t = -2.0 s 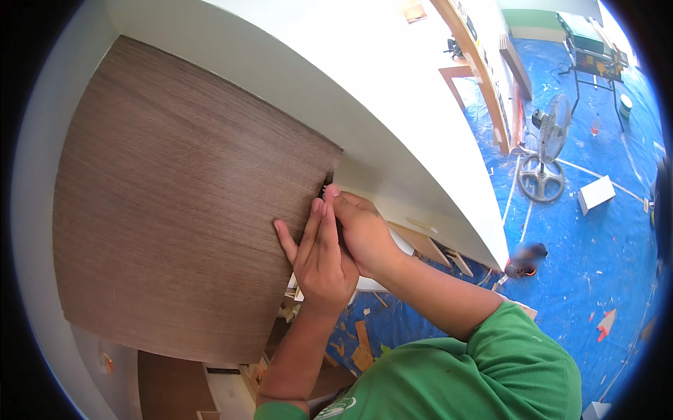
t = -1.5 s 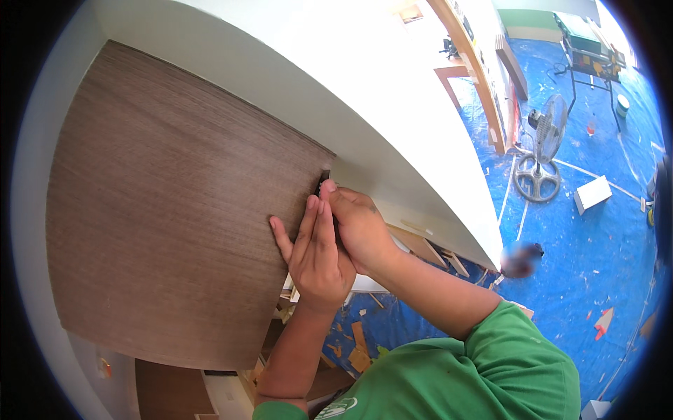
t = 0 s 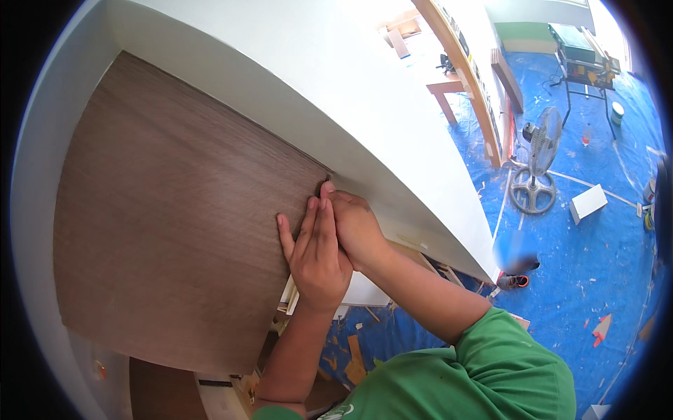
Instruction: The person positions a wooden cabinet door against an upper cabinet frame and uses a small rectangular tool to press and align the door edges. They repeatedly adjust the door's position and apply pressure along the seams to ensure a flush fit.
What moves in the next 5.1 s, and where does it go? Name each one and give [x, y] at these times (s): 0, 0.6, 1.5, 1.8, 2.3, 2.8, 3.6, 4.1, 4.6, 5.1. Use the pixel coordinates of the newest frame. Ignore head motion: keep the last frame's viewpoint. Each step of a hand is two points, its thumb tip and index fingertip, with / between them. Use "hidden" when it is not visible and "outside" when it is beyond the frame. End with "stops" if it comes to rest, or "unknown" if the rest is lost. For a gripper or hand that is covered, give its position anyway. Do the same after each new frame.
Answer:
dark metal plane blade: [326, 195] [327, 193] [386, 260] hidden hidden hidden hidden hidden hidden hidden
thin laminate offcut strip: hidden hidden [340, 191] [342, 188] [389, 238] hidden hidden hidden hidden hidden
left hand: [333, 234]/[325, 199] [336, 233]/[326, 201] [352, 273]/[338, 246] [345, 191]/[326, 176] [377, 251]/[378, 248] [313, 204]/[322, 175] [298, 229]/[324, 212] [391, 326]/[396, 326] [354, 389]/[369, 387] [345, 373]/[356, 338]
right hand: [326, 184]/[318, 209] [331, 184]/[324, 211] [392, 235]/[376, 252] [478, 301]/[474, 308] [517, 336]/[514, 342] [524, 338]/[521, 345] [518, 344]/[514, 350] [516, 353]/[512, 361] [518, 326]/[517, 333] [494, 301]/[493, 311]

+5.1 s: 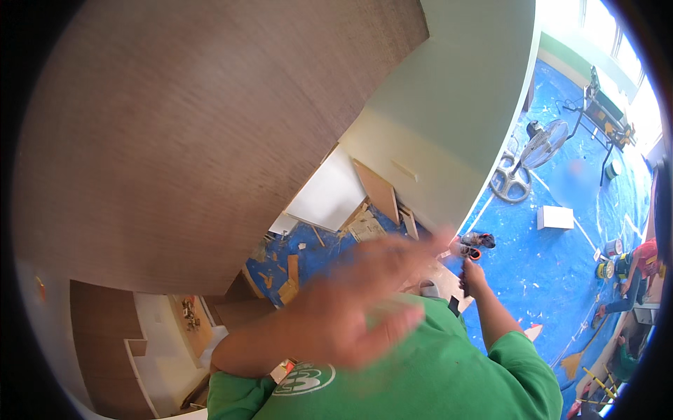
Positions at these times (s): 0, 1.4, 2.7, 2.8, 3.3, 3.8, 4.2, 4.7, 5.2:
dark metal plane blade: hidden [318, 238] [285, 219] [282, 220] [297, 228] [291, 213] [282, 216] [298, 220] [301, 216]
left hand: [421, 304]/[445, 249] [61, 263]/[42, 212] [58, 264]/[41, 204] [57, 264]/[39, 208] [52, 249]/[37, 204] [69, 244]/[42, 190] [70, 242]/[44, 190] [63, 237]/[35, 193] [101, 266]/[71, 224]
right hand: [466, 260]/[462, 269] [323, 205]/[299, 222] [311, 171]/[270, 184] [310, 169]/[270, 185] [317, 187]/[287, 204] [319, 166]/[275, 175] [320, 154]/[275, 159] [329, 177]/[293, 198] [337, 156]/[304, 189]

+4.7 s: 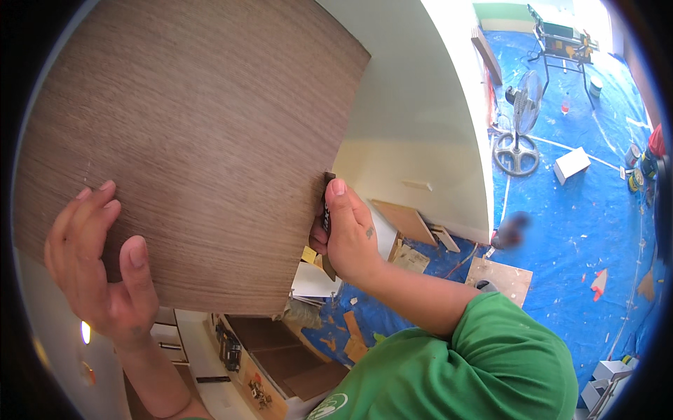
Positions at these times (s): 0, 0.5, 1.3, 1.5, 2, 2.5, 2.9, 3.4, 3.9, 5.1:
dark metal plane blade: [327, 223] [329, 220] [323, 193] [319, 192] [321, 191] [324, 190] [325, 186] [324, 182] [325, 176] [330, 158]
left hand: [135, 230]/[108, 201] [168, 254]/[145, 218] [327, 264]/[311, 220] [321, 258]/[307, 213] [324, 243]/[315, 195] [327, 238]/[320, 193] [328, 237]/[320, 187] [329, 236]/[319, 190] [331, 225]/[324, 179] [334, 215]/[329, 163]
right hand: [338, 179]/[319, 208] [339, 163]/[324, 199] [322, 191]/[308, 209] [320, 195]/[306, 210] [324, 199]/[306, 210] [327, 195]/[315, 214] [326, 191]/[316, 209] [325, 188]/[310, 202] [327, 178]/[318, 202] [336, 160]/[319, 185]

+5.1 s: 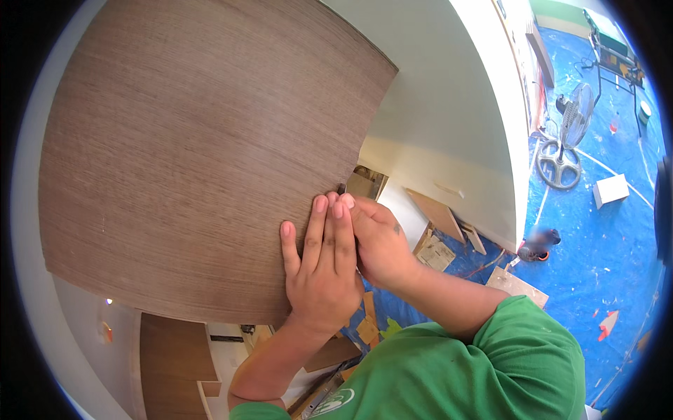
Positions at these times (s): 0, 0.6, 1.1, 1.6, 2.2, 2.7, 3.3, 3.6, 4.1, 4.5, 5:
dark metal plane blade: [342, 191] [346, 187] [349, 180] [349, 176] [350, 172] [359, 156] [360, 154] [363, 152] [365, 141] [369, 140] [369, 138]
left hand: [339, 250]/[338, 202] [346, 247]/[339, 199] [348, 244]/[344, 191] [347, 229]/[347, 175] [350, 234]/[350, 185] [356, 218]/[356, 169] [362, 217]/[362, 167] [362, 215]/[363, 165] [369, 207]/[364, 156] [369, 206]/[367, 153] [371, 204]/[368, 148]
right hand: [348, 195]/[328, 218] [351, 190]/[332, 212] [356, 181]/[339, 208] [357, 166]/[338, 190] [362, 167]/[345, 196] [365, 155]/[350, 180] [369, 151]/[356, 177] [373, 148]/[357, 173] [373, 140]/[360, 167] [374, 139]/[360, 165] [376, 135]/[362, 161]

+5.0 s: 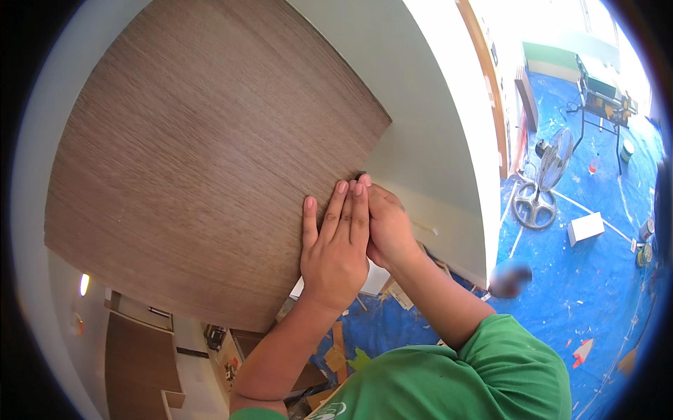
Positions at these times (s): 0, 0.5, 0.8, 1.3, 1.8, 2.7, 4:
dark metal plane blade: [361, 176] [382, 196] [441, 276] hidden hidden [378, 255] [372, 180]
left hand: [356, 232]/[360, 186] [374, 238]/[378, 187] [388, 245]/[391, 232] [352, 211]/[362, 180] [328, 315]/[338, 284] [145, 308]/[132, 270] [145, 315]/[126, 274]
right hand: [367, 175]/[353, 196] [395, 172]/[374, 183] [436, 254]/[428, 267] [508, 337]/[515, 344] [509, 341]/[512, 350] [367, 259]/[368, 260] [362, 158]/[358, 161]

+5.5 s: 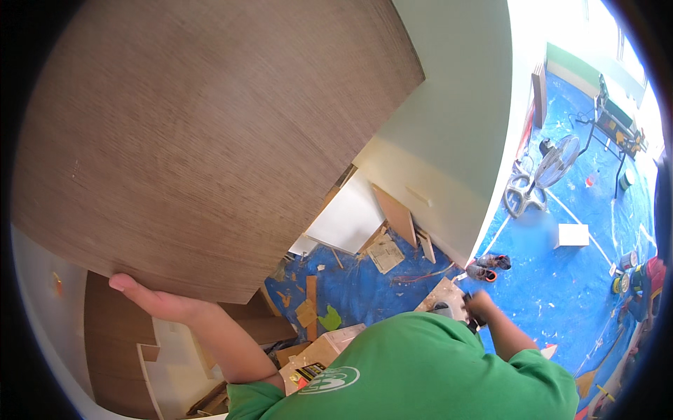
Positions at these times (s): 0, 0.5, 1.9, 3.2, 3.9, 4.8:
dark metal plane blade: [472, 312] [504, 316] [521, 330] [502, 320] hidden [401, 148]
right hand: [463, 309]/[468, 308] [493, 315]/[497, 313] [513, 319]/[514, 324] [496, 311]/[495, 314] [482, 293]/[488, 293] [422, 108]/[404, 89]

